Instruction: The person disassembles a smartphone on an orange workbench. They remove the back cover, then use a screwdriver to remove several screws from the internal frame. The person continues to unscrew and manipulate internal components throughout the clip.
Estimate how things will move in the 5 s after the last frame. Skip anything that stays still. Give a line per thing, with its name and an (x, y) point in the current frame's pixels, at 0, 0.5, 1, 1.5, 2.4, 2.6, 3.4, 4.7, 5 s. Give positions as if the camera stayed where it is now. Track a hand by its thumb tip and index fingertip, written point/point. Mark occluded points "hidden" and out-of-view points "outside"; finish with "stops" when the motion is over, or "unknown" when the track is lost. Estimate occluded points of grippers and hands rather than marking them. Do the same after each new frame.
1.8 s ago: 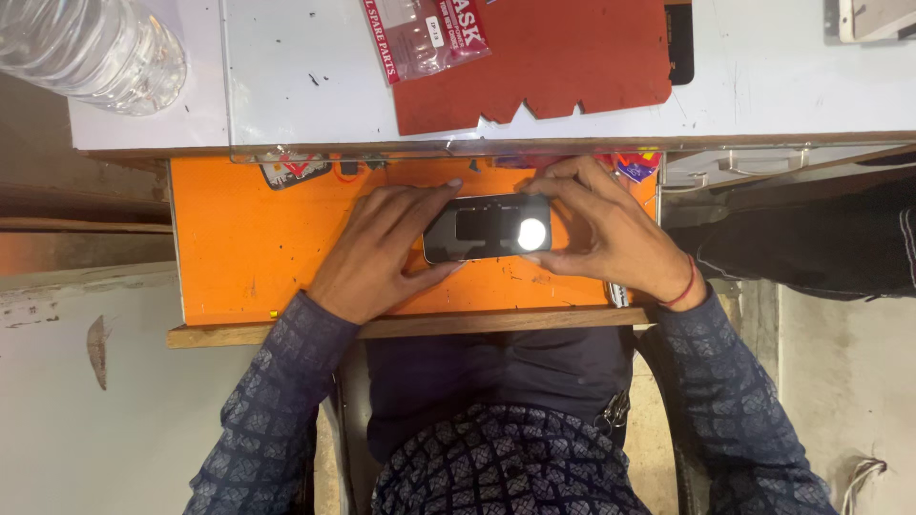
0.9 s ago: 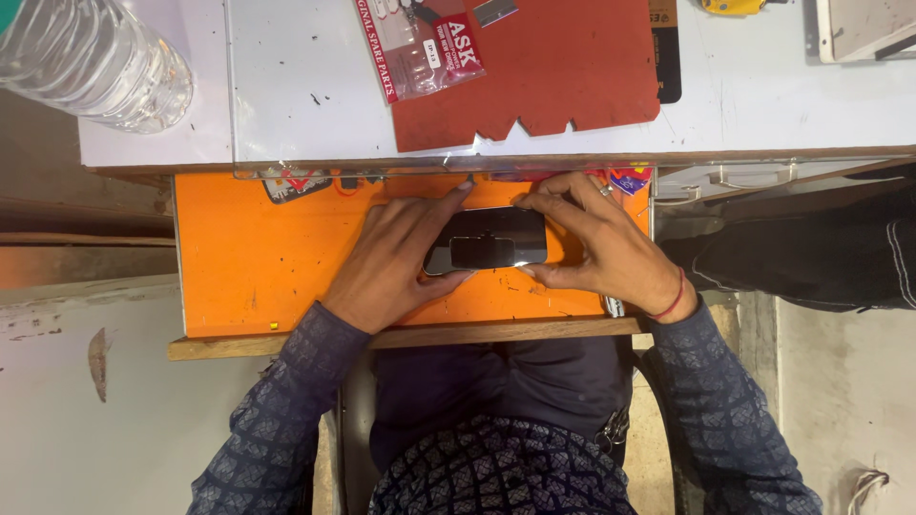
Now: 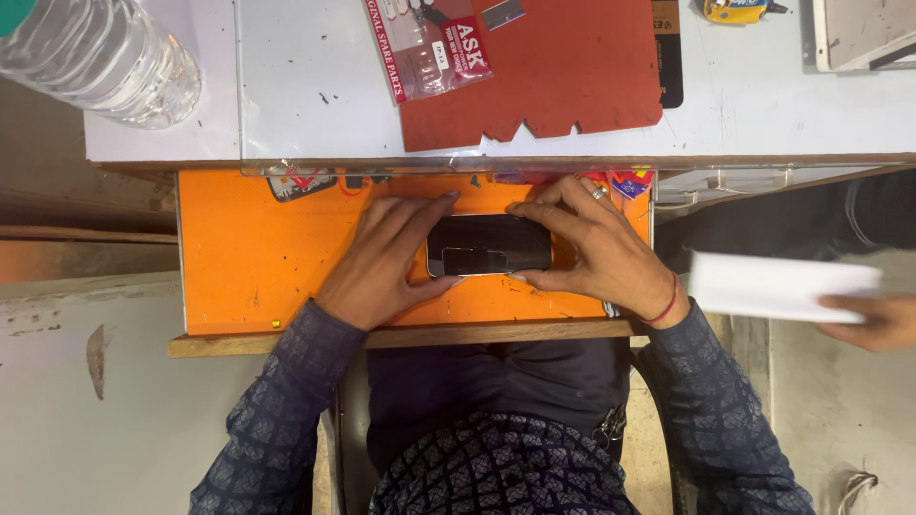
black smartphone: (490, 245) (486, 245) (487, 245) (488, 246) (489, 246) (491, 241) (482, 235) (467, 232) (472, 232)
left hand: (463, 279)/(461, 181) (462, 281)/(458, 184) (461, 282)/(451, 187) (460, 281)/(452, 188) (460, 279)/(459, 203) (456, 271)/(452, 190) (484, 282)/(436, 220) (479, 296)/(429, 211) (461, 295)/(436, 202)
right hand: (521, 283)/(517, 211) (517, 284)/(515, 211) (520, 284)/(515, 211) (519, 284)/(516, 210) (517, 281)/(519, 212) (516, 282)/(525, 212) (489, 305)/(527, 238) (510, 296)/(483, 262) (516, 270)/(490, 243)

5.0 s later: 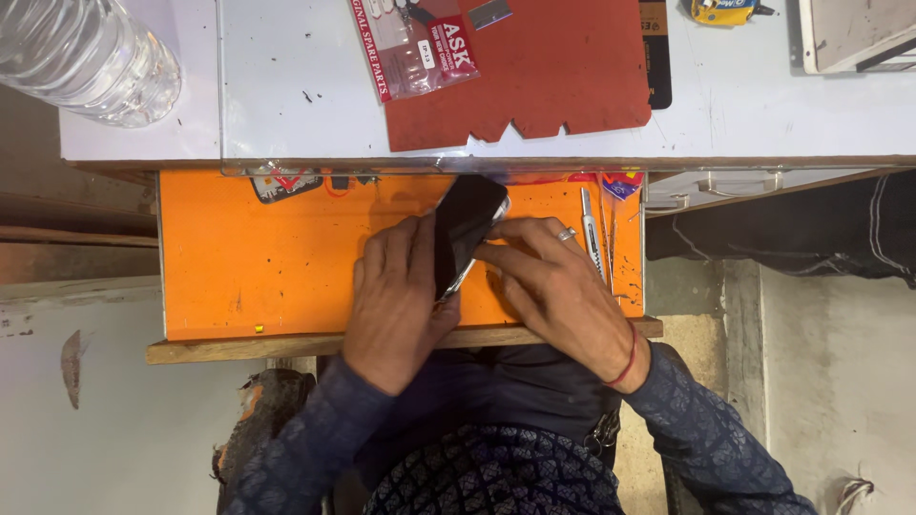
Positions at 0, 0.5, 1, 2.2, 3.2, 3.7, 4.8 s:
black smartphone: (461, 237) (457, 246) (455, 253) (456, 249) (456, 250) (456, 252) (444, 270)
left hand: (450, 302)/(425, 207) (427, 295)/(448, 203) (422, 298)/(433, 214) (413, 298)/(398, 218) (415, 302)/(392, 225) (416, 299)/(392, 228) (405, 313)/(382, 237)
right hand: (506, 277)/(479, 249) (510, 267)/(514, 256) (516, 264)/(511, 227) (518, 268)/(530, 247) (513, 277)/(517, 233) (510, 274)/(505, 205) (497, 300)/(483, 229)

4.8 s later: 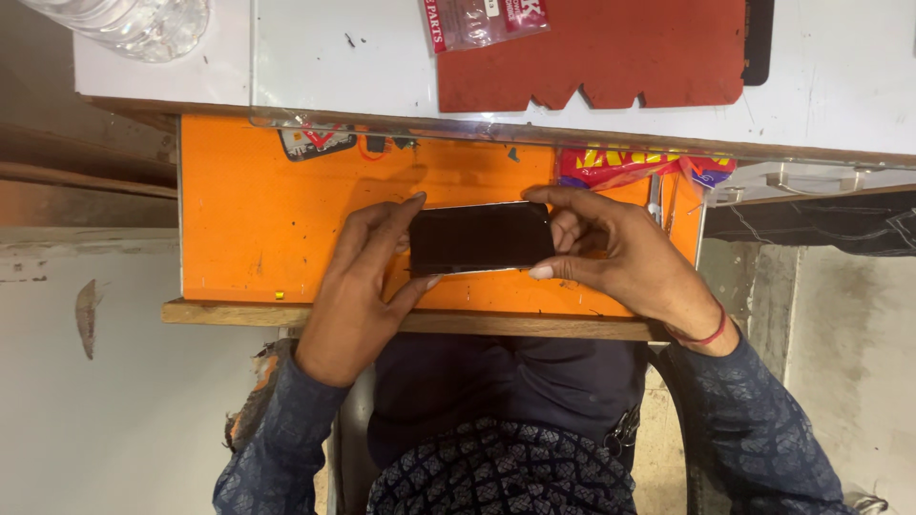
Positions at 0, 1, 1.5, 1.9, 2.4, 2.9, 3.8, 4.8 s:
black smartphone: (481, 239) (482, 243) (487, 243) (488, 241) (486, 234) (486, 237) (489, 251) (487, 257)
left hand: (436, 281)/(419, 197) (463, 281)/(429, 205) (461, 287)/(442, 204) (487, 280)/(471, 202) (521, 277)/(503, 194) (533, 274)/(529, 190) (457, 282)/(471, 218) (430, 241)/(446, 178)
right hand: (536, 276)/(526, 198) (535, 281)/(528, 201) (536, 278)/(534, 201) (537, 276)/(537, 200) (537, 272)/(538, 195) (536, 270)/(537, 197) (543, 268)/(538, 209) (561, 224)/(551, 200)

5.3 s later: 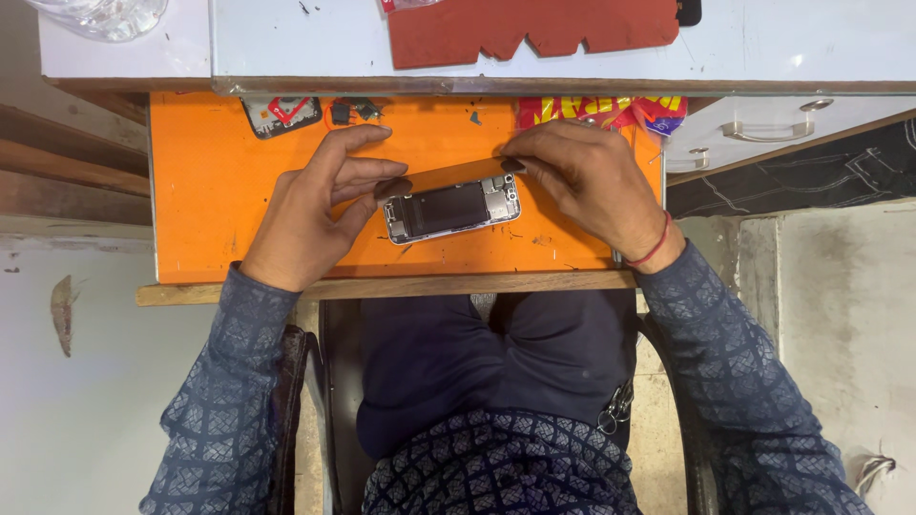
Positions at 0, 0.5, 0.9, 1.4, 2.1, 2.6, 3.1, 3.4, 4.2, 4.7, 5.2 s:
black smartphone: (451, 205) (449, 204) (450, 204) (444, 199) (440, 197) (443, 195) (443, 190) stops
left hand: (393, 183)/(395, 112) (394, 183)/(390, 115) (392, 184)/(388, 114) (384, 178)/(385, 114) (379, 173)/(377, 112) (384, 174)/(379, 115) (378, 173)/(382, 109) (376, 173)/(393, 113) (363, 188)/(402, 122) (387, 177)/(399, 116) (387, 178)/(397, 119)
right hand: (519, 168)/(508, 148) (515, 158)/(504, 144) (518, 156)/(505, 144) (514, 155)/(507, 139) (512, 154)/(505, 141) (507, 148)/(508, 133) (511, 148)/(511, 136) (509, 150)/(500, 119) (597, 98)/(587, 91) (516, 226)/(505, 191) (520, 222)/(512, 202)

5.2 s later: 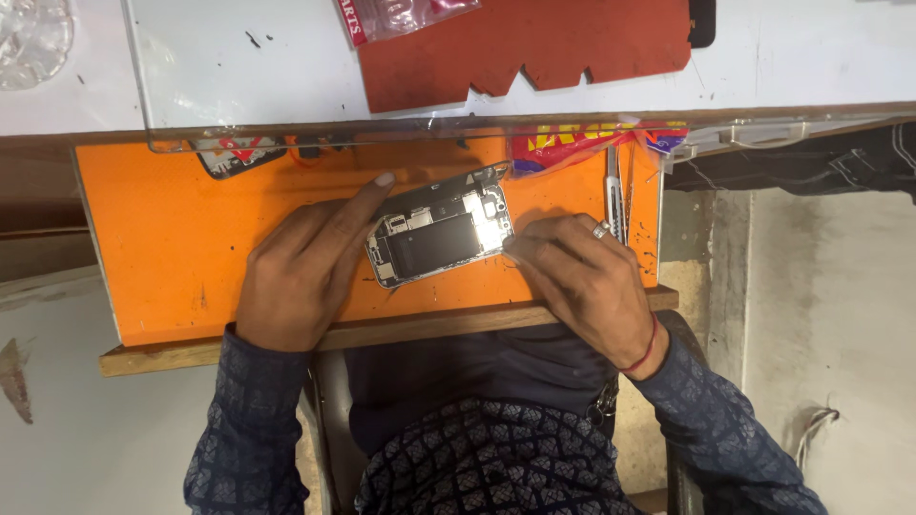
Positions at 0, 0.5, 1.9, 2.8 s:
left hand: (373, 228)/(382, 170) (368, 227)/(379, 167) (348, 233)/(380, 176) (354, 232)/(387, 173)
right hand: (518, 260)/(510, 243) (523, 260)/(514, 240) (509, 262)/(505, 246) (544, 201)/(550, 202)

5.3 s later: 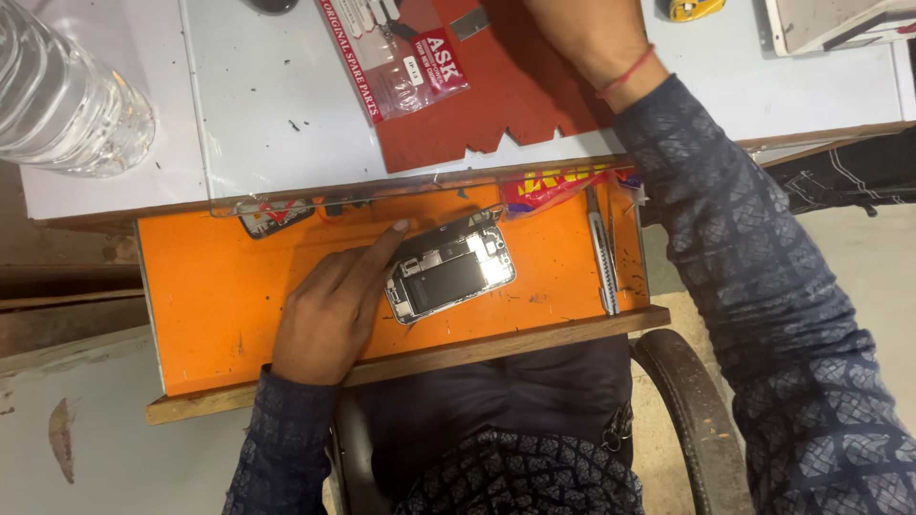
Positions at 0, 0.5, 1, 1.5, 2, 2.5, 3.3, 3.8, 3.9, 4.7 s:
black smartphone: (449, 267) (448, 266) (451, 265) (453, 264) (442, 264) (439, 268) (435, 268) (430, 272) stops
small silver screwdriver: hidden hidden (548, 1) (616, 66) (533, 211) hidden hidden hidden hidden hidden
left hand: (395, 261)/(406, 206) (394, 262)/(405, 205) (388, 268)/(401, 216) (388, 268)/(400, 219) (382, 268)/(389, 211) (381, 270)/(387, 214) (374, 272)/(385, 213) (362, 277)/(384, 220) (362, 277)/(381, 220) (380, 274)/(371, 217)

